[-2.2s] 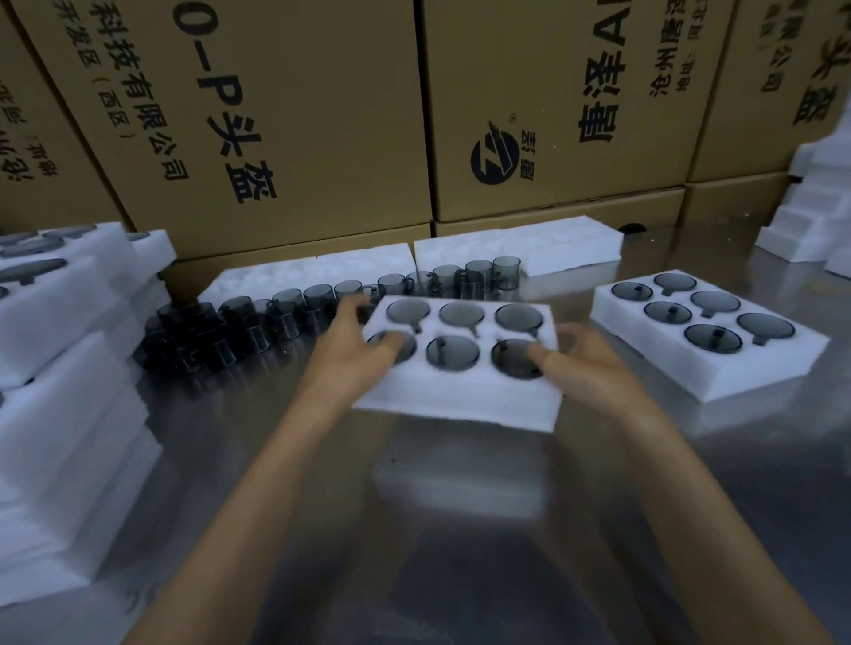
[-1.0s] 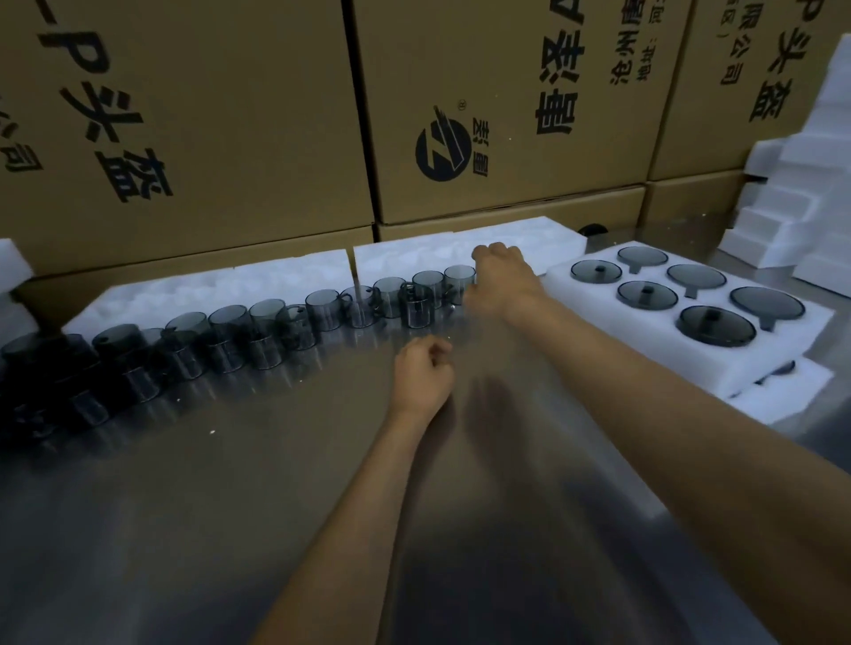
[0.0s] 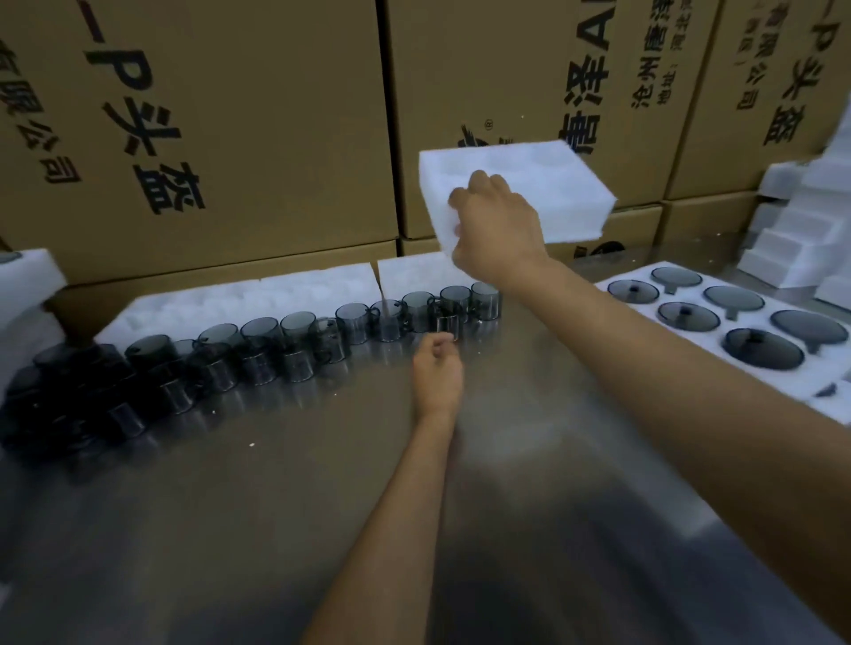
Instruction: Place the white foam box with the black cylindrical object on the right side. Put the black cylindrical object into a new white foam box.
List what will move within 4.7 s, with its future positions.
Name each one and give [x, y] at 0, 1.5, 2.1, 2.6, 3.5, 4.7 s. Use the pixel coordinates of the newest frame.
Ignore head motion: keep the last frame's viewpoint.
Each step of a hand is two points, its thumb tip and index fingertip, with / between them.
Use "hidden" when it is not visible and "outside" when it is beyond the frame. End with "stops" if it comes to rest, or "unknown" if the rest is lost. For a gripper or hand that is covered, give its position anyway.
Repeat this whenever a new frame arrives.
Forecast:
white foam tray: [519, 194] [465, 419] [483, 461] stops
smoky black glass cup: [485, 301] [497, 303] [407, 374] [404, 396] [402, 406] hidden
smoky black glass cup: [449, 317] [449, 317] [449, 317] [449, 317] [449, 317] [480, 384]
left hand: [446, 353]/[458, 340] [371, 377]/[372, 354] [386, 389]/[386, 365] [391, 378]/[395, 369] [386, 395]/[381, 364] [448, 383]/[456, 371]
right hand: [469, 230]/[461, 206] [499, 317]/[500, 306] [439, 391]/[431, 379] [423, 387]/[398, 369] [405, 403]/[397, 385] [488, 413]/[460, 357]

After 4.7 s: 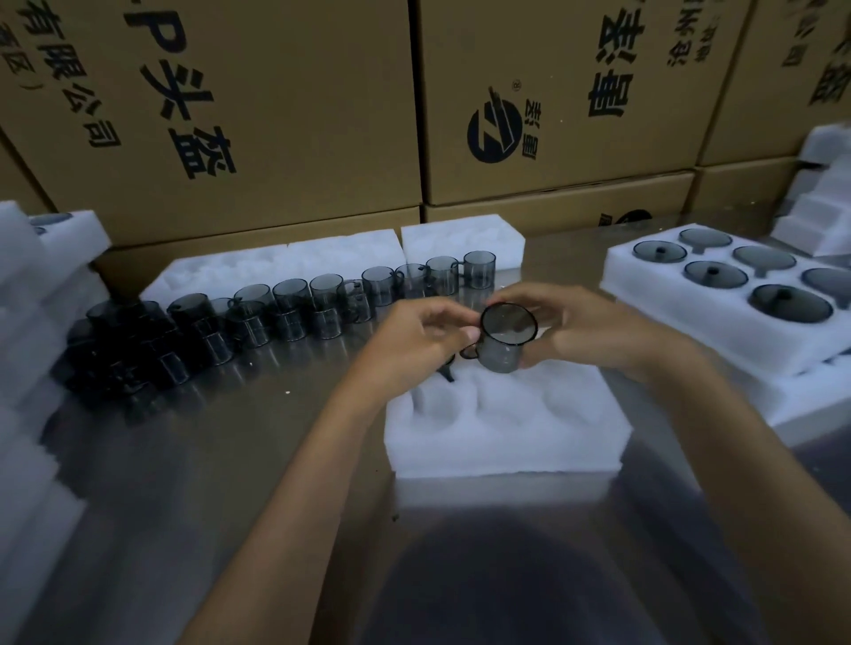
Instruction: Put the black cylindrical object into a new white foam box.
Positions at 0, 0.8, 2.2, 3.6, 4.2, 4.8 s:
smoky black glass cup: [504, 336] [495, 332] [477, 364] stops
smoky black glass cup: [479, 270] [479, 270] [498, 278] [541, 370] [535, 366] [535, 366]
left hand: [475, 331]/[483, 321] [530, 355]/[488, 339] [467, 342]/[467, 342] [518, 342]/[535, 333] [473, 299]/[486, 304] [448, 271]/[449, 274]
right hand: [513, 360]/[487, 308] [508, 321]/[485, 299] [475, 283]/[509, 273] [538, 341]/[527, 342] [545, 312]/[536, 344] [585, 304]/[548, 339]

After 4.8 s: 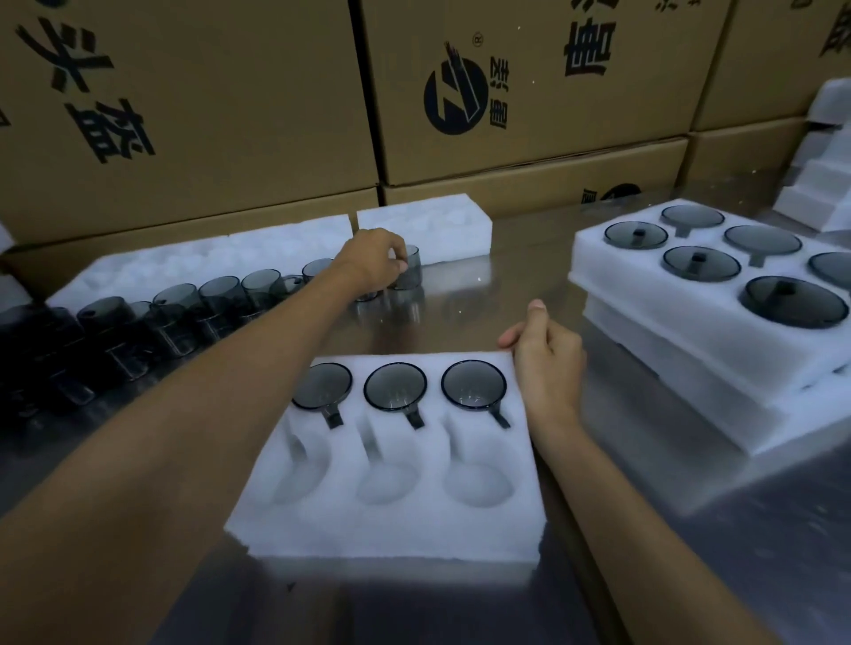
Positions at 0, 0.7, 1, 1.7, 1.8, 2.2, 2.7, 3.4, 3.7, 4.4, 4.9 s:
smoky black glass cup: [406, 266] [483, 423] [485, 440] [477, 467] stops
smoky black glass cup: [358, 278] [358, 278] [358, 278] [358, 278] [358, 278] [358, 278] [358, 278] [373, 291] [361, 351] [371, 453] [388, 460]
left hand: [398, 262]/[401, 265] [464, 433]/[484, 406] [456, 441]/[483, 373] [456, 410]/[464, 385] [464, 410]/[472, 384] [464, 428]/[456, 368] [326, 291]/[335, 285] [363, 274]/[360, 281] [377, 354]/[345, 355] [423, 490]/[394, 424] [382, 502]/[391, 419]
right hand: [545, 302]/[503, 344] [560, 331]/[541, 326] [506, 408]/[480, 375] [514, 422]/[510, 441] [512, 427]/[520, 447] [495, 439]/[504, 413] [550, 356]/[536, 385] [545, 351]/[531, 376] [525, 321]/[514, 328] [387, 403]/[382, 417] [391, 438]/[410, 364]

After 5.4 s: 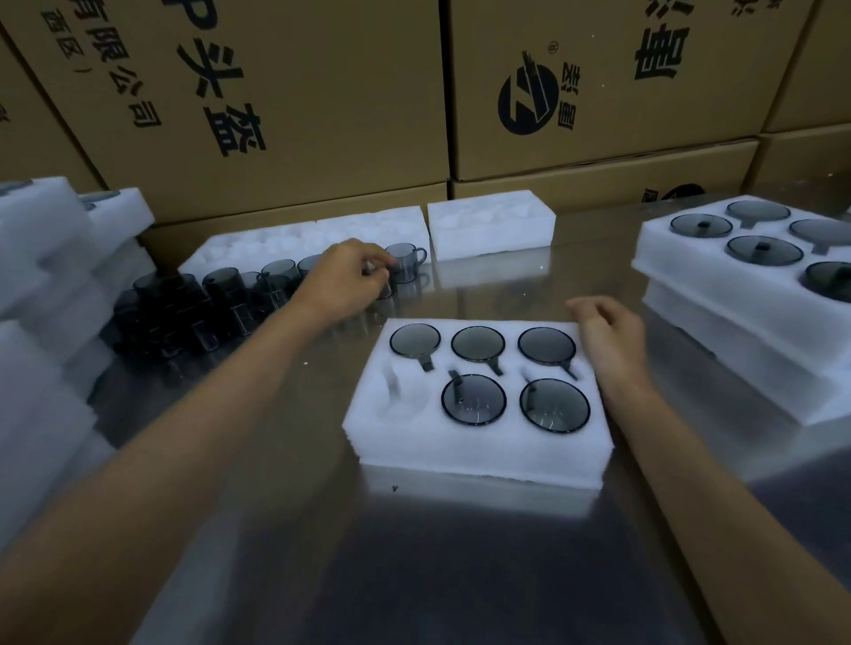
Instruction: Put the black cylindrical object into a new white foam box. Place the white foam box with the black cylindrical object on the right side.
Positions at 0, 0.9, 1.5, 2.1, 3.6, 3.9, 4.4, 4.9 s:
white foam tray: [481, 396] [481, 396] [481, 396] [481, 396] [518, 310] [738, 168] [814, 209] [786, 209]
smoky black glass cup: [415, 340] [415, 340] [415, 340] [415, 340] [464, 239] [669, 88] [768, 146] [743, 149]
smoky black glass cup: [477, 343] [477, 343] hidden hidden [530, 247] [756, 102] [834, 161] [825, 164]
smoky black glass cup: [547, 346] [547, 346] [547, 346] [547, 346] [610, 256] outside outside outside
smoky black glass cup: [555, 406] [555, 406] hidden hidden [587, 326] [809, 191] outside outside
smoky black glass cup: [473, 399] [473, 399] [473, 399] [473, 399] [497, 310] [691, 163] [779, 184] [768, 186]
smoky black glass cup: [402, 263] [426, 246] [395, 381] [400, 386] [424, 299] [593, 153] [688, 176] [692, 176]
left hand: [382, 270]/[394, 264] [444, 251]/[416, 228] [425, 384]/[373, 366] [380, 378]/[384, 369] [429, 251]/[439, 264] [600, 169]/[561, 137] [666, 209]/[624, 167] [492, 311]/[487, 294]
right hand: [575, 306]/[562, 306] [579, 287]/[561, 290] [401, 351]/[400, 364] [395, 347]/[393, 356] [638, 263]/[627, 277] outside outside [504, 259]/[498, 215]

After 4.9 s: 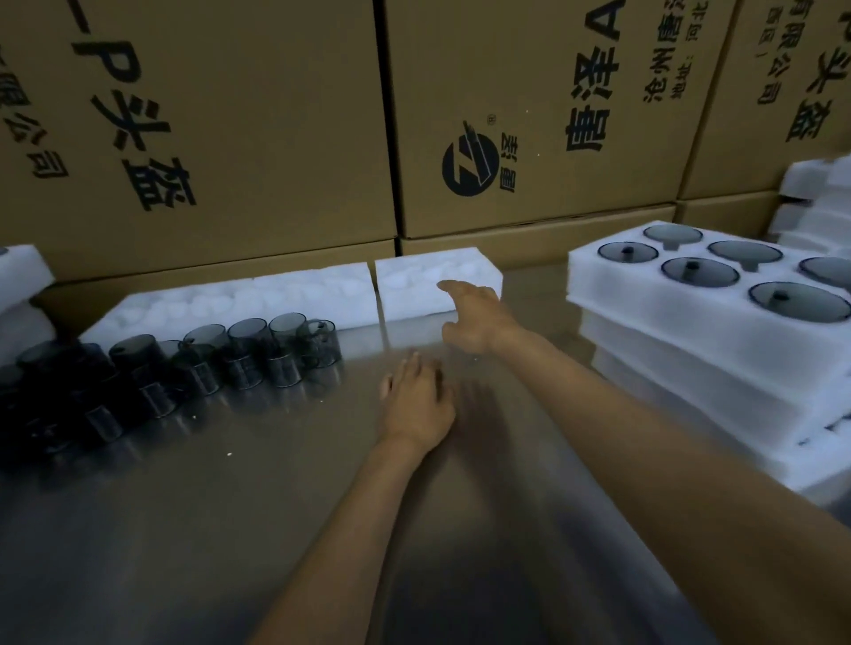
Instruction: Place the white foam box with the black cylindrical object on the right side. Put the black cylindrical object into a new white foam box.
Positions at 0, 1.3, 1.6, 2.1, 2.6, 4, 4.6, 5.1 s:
white foam tray: [436, 281] [416, 394] [346, 485] [367, 496] [357, 516] [315, 587] stops
smoky black glass cup: [319, 343] [319, 343] [319, 343] [316, 345] [362, 341] [237, 492] [245, 488] [224, 506]
left hand: [441, 381]/[436, 360] [326, 372]/[323, 353] [277, 425]/[268, 393] [284, 441]/[301, 418] [274, 428]/[295, 428] [246, 481]/[254, 446] [247, 497]/[264, 433] [245, 467]/[264, 438]
right hand: [451, 327]/[444, 281] [458, 403]/[450, 382] [392, 485]/[378, 492] [328, 343]/[313, 326] [343, 352]/[372, 338] [249, 507]/[223, 430] [248, 500]/[232, 446] [291, 372]/[287, 365]

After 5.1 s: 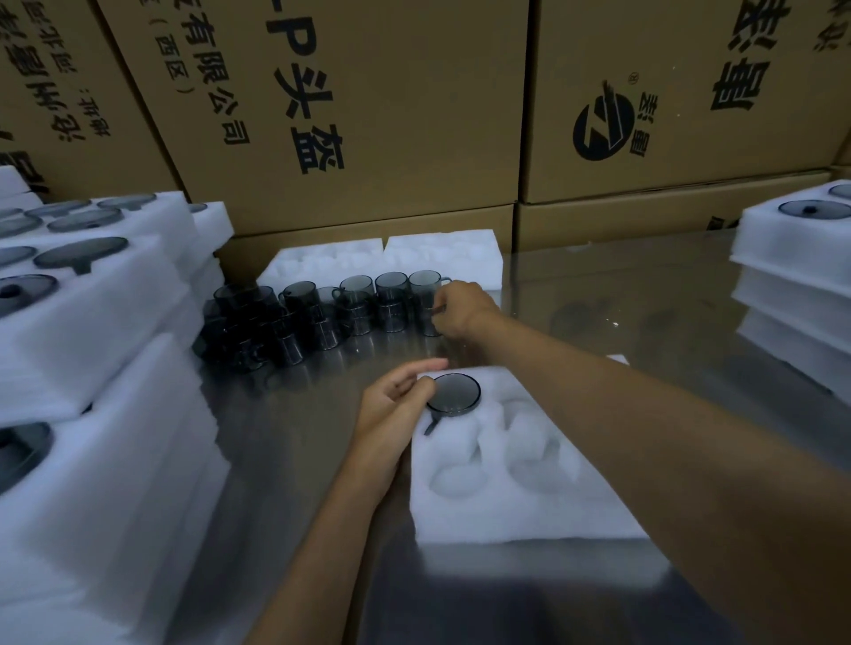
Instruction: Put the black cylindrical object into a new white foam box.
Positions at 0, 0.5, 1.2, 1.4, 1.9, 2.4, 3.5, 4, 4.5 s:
smoky black glass cup: [431, 317] [529, 355] [528, 396] [526, 399] [521, 404] stops
smoky black glass cup: [392, 315] [392, 315] [392, 315] [392, 315] [392, 315] [395, 316] [602, 384] [600, 391] [592, 403]
left hand: [431, 387]/[450, 365] [446, 357]/[457, 343] [510, 407]/[508, 364] [511, 414]/[509, 372] [513, 425]/[500, 399] [398, 325]/[388, 300] [556, 386]/[563, 365] [573, 380]/[582, 344] [571, 401]/[579, 373]
right hand: [441, 318]/[434, 313] [489, 345]/[524, 316] [531, 354]/[525, 356] [548, 377]/[533, 369] [539, 387]/[540, 381] [607, 340]/[591, 354] [617, 397]/[612, 359] [597, 405]/[611, 355] [602, 410]/[597, 392]

